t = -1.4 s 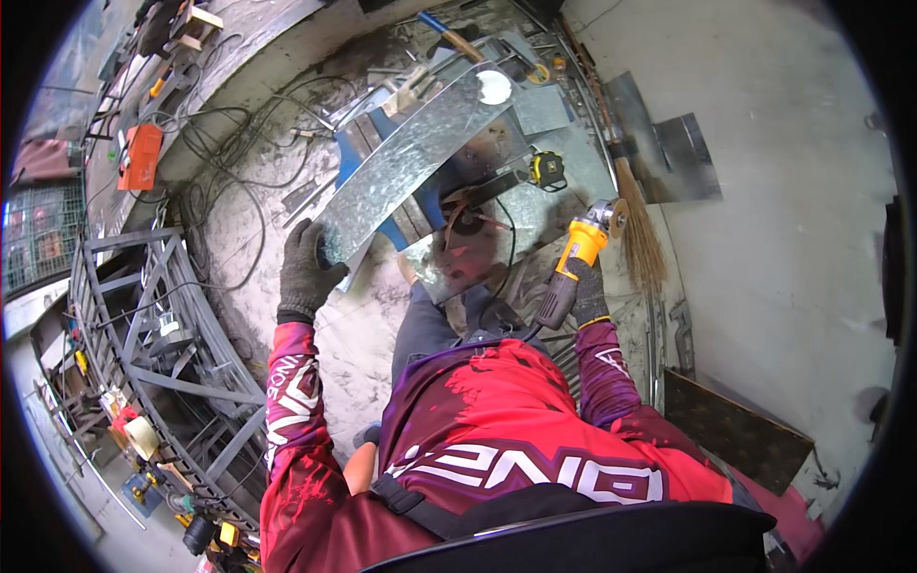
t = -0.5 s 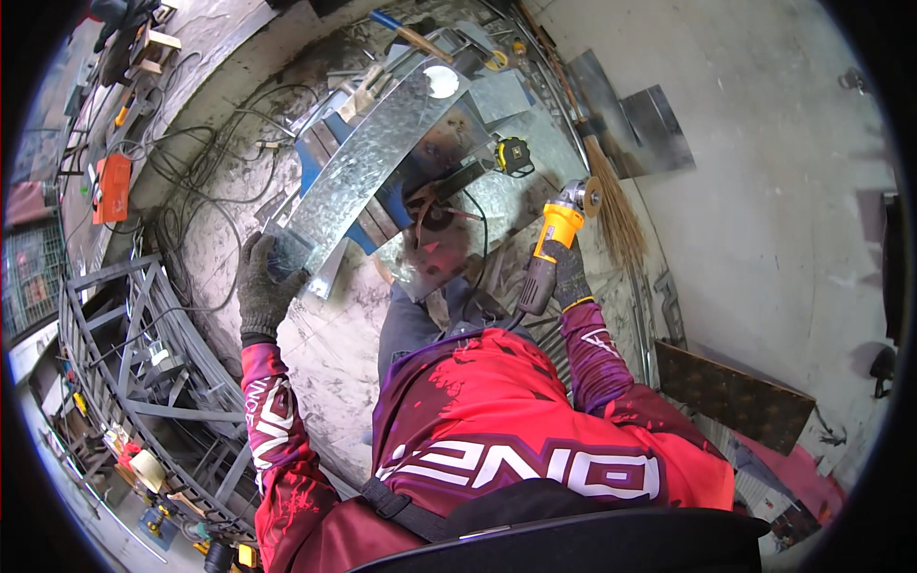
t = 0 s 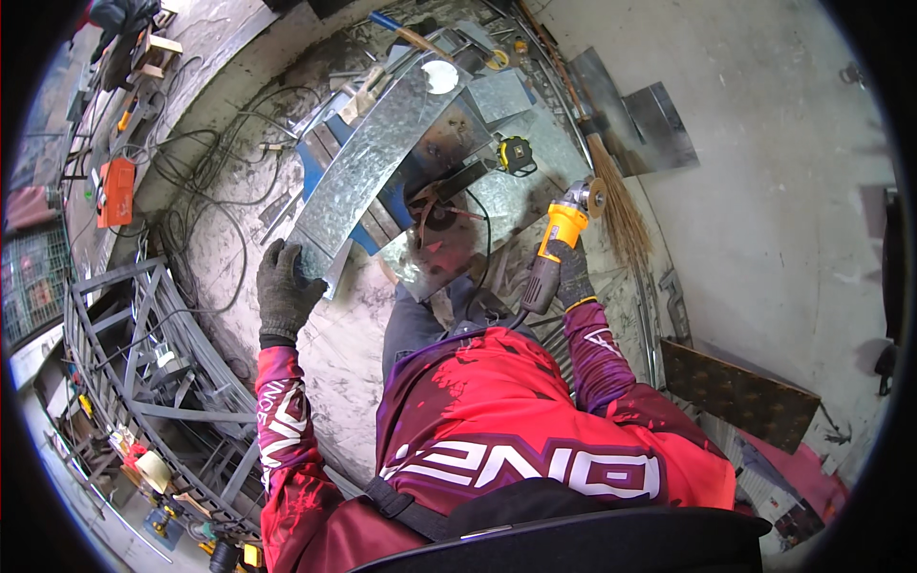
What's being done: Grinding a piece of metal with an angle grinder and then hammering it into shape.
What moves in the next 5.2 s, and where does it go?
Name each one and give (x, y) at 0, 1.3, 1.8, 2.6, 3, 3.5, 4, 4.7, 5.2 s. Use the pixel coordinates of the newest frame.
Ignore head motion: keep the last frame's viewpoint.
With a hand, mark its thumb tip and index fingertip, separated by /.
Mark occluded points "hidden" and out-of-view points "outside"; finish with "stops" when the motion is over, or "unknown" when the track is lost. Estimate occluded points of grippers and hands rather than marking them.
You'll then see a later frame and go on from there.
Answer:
yellow angle grinder: (563, 232) (559, 237) (561, 237) (560, 238) (565, 245) (581, 245) (563, 203) (563, 193) (543, 198)
long galvanized metal strip: (364, 158) (361, 162) (368, 148) (361, 150) (353, 177) stops
left hand: (318, 285)/(297, 247) (304, 273)/(278, 239) (338, 276)/(315, 239) (341, 279)/(317, 252) (469, 291)/(465, 263) (551, 287)/(543, 253) (563, 279)/(554, 247) (573, 265)/(542, 225) (532, 273)/(508, 245)
right hand: (553, 242)/(557, 231) (550, 243)/(554, 235) (550, 245)/(556, 233) (550, 245)/(556, 234) (554, 253)/(560, 240) (565, 257)/(575, 237) (582, 191)/(551, 177) (587, 187)/(573, 169) (540, 195)/(541, 177)

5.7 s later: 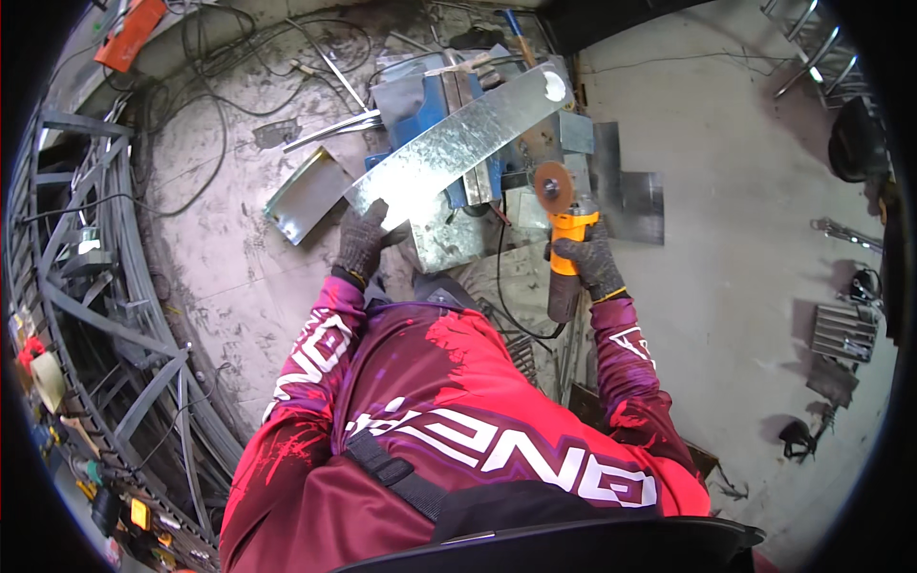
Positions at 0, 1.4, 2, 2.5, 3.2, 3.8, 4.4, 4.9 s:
yellow angle grinder: (570, 236) (496, 255) (494, 256) (490, 252) (490, 250) (490, 248) stops
long galvanized metal strip: (458, 142) (475, 162) stops
right hand: (557, 245)/(567, 211) (481, 269)/(499, 213) (482, 274)/(497, 218) (480, 271)/(493, 218) (478, 270)/(491, 216) (478, 269)/(491, 214) (476, 265)/(490, 210) (474, 264)/(489, 206)

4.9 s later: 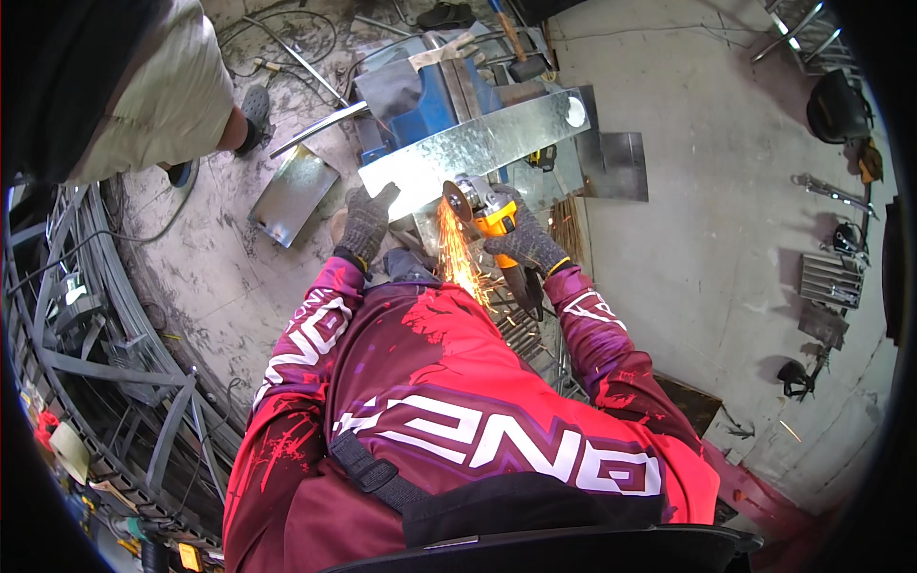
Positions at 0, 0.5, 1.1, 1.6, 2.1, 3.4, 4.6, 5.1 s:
left hand: (395, 190)/(393, 187) (390, 197)/(394, 189) (396, 192)/(393, 185) (397, 191)/(399, 187) (398, 187)/(400, 185) (402, 187)/(401, 183) (411, 199)/(408, 185) (392, 196)/(399, 185)
right hand: (486, 250)/(494, 190) (485, 247)/(493, 190) (486, 244)/(495, 188) (484, 242)/(494, 186) (481, 236)/(490, 177) (486, 240)/(496, 181) (482, 236)/(491, 180) (484, 230)/(493, 171)

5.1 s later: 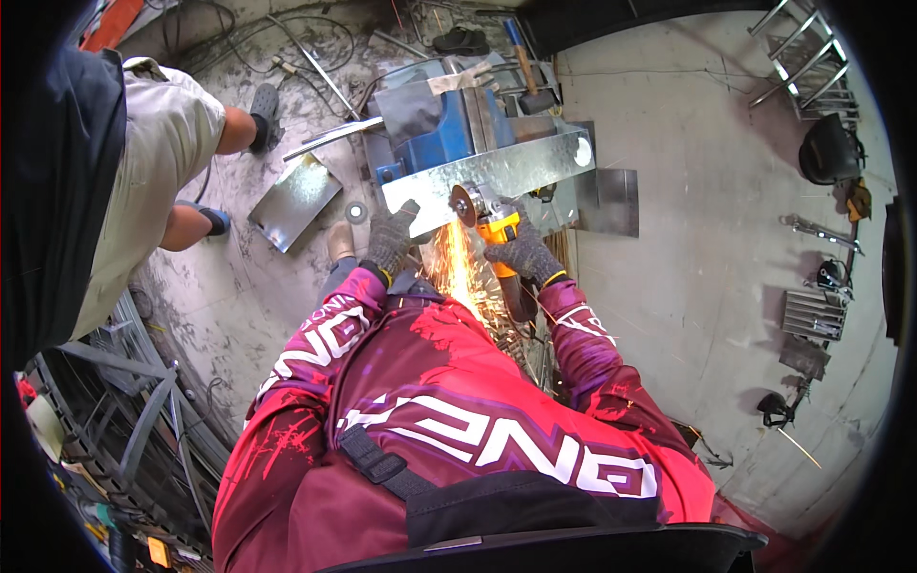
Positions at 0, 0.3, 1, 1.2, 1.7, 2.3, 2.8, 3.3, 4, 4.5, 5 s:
yellow angle grinder: (499, 235) (499, 234) (499, 229) (498, 231) (498, 229) (496, 223) (496, 226) (494, 217) (503, 227) (501, 227) (496, 222)
left hand: (402, 213)/(409, 203) (415, 211)/(416, 204) (415, 213)/(417, 204) (414, 214)/(415, 206) (415, 219)/(408, 197) (414, 212)/(412, 205) (428, 228)/(416, 203) (415, 214)/(416, 204) (410, 219)/(403, 205) (396, 215)/(398, 214) (410, 219)/(413, 214)
right hand: (487, 254)/(501, 198) (486, 254)/(500, 200) (485, 248)/(500, 194) (486, 250)/(499, 198) (486, 248)/(499, 196) (484, 243)/(499, 190) (486, 245)/(500, 194) (481, 234)/(496, 183) (490, 242)/(503, 193) stops

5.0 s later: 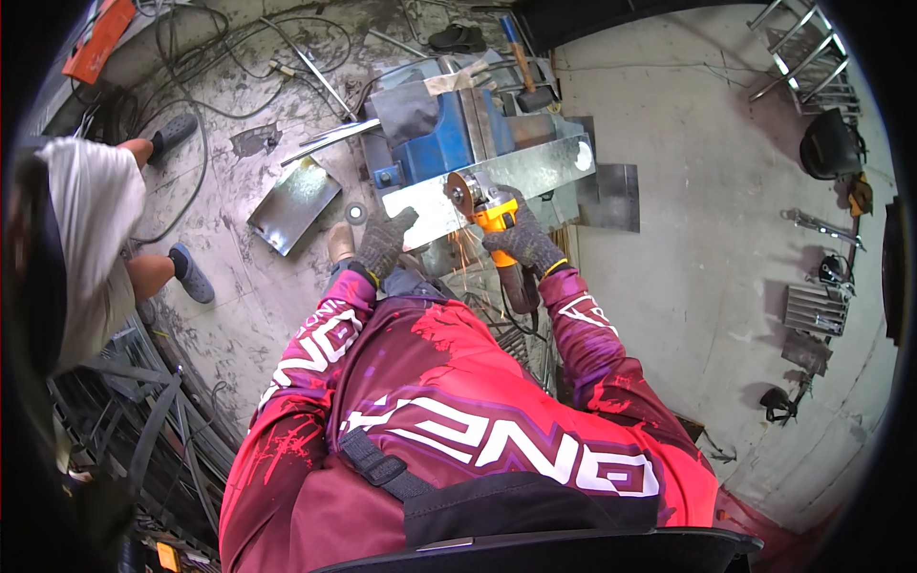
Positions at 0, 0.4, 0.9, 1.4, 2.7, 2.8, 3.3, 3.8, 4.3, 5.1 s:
long galvanized metal strip: (490, 182) (489, 182) (489, 182) (490, 182) (489, 181) (490, 181) (490, 181) (492, 181) (486, 142) (486, 142)
small square metal piece: hidden hidden hidden hidden hidden hidden hidden hidden (411, 212) (434, 216)
left hand: (409, 222)/(412, 217) (408, 211)/(412, 212) (402, 216)/(410, 211) (402, 226)/(407, 213) (404, 217)/(405, 209) (403, 217)/(408, 211) (406, 224)/(412, 211) (405, 222)/(406, 211) (399, 212)/(400, 205) (430, 208)/(428, 203)
right hand: (486, 243)/(497, 189) (483, 243)/(495, 189) (484, 242)/(496, 189) (484, 244)/(496, 189) (484, 238)/(493, 185) (484, 237)/(493, 185) (484, 238)/(493, 184) (483, 235)/(492, 185) (483, 227)/(489, 184) (491, 206)/(486, 186)

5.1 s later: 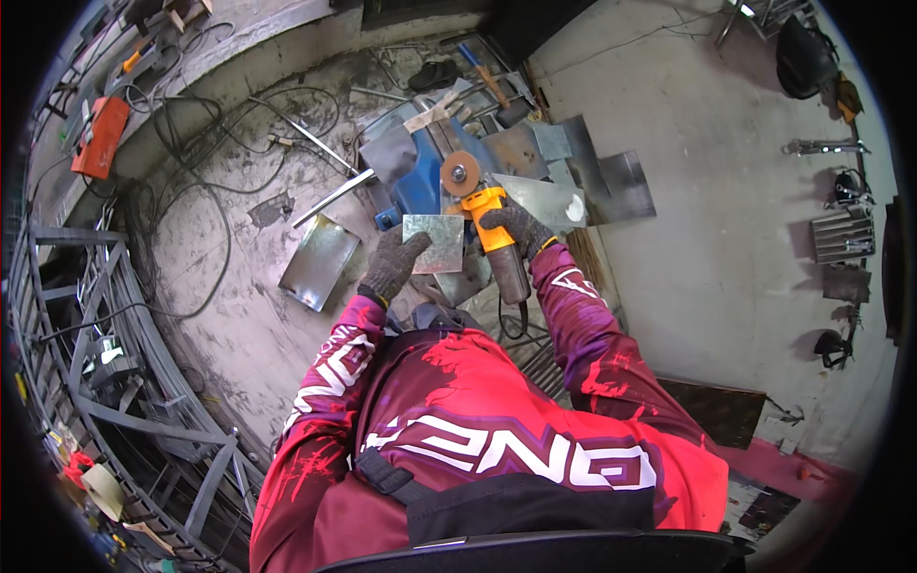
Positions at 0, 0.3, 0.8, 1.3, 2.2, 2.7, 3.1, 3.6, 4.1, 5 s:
yellow angle grinder: (489, 222) (488, 225) (492, 228) (587, 255) (578, 249) (576, 253) (564, 259) (557, 259) (545, 252) (540, 257)
small square metal piece: (433, 244) (429, 221) (425, 213) (399, 220) (489, 206) (452, 225) (447, 232) (467, 239) (476, 246) (481, 238)
left hand: (426, 237)/(426, 233) (425, 211)/(421, 207) (419, 216)/(413, 205) (392, 226)/(385, 221) (492, 234)/(505, 222) (434, 240)/(450, 222) (433, 265)/(439, 231) (458, 247)/(430, 215) (471, 246)/(454, 233) (481, 241)/(451, 224)
right hand: (481, 221)/(475, 205) (483, 223)/(474, 206) (491, 229)/(481, 210) (586, 258)/(578, 242) (572, 261)/(576, 222) (568, 265)/(580, 225) (556, 272)/(567, 231) (549, 273)/(563, 231) (545, 275)/(557, 228) (539, 277)/(554, 229)

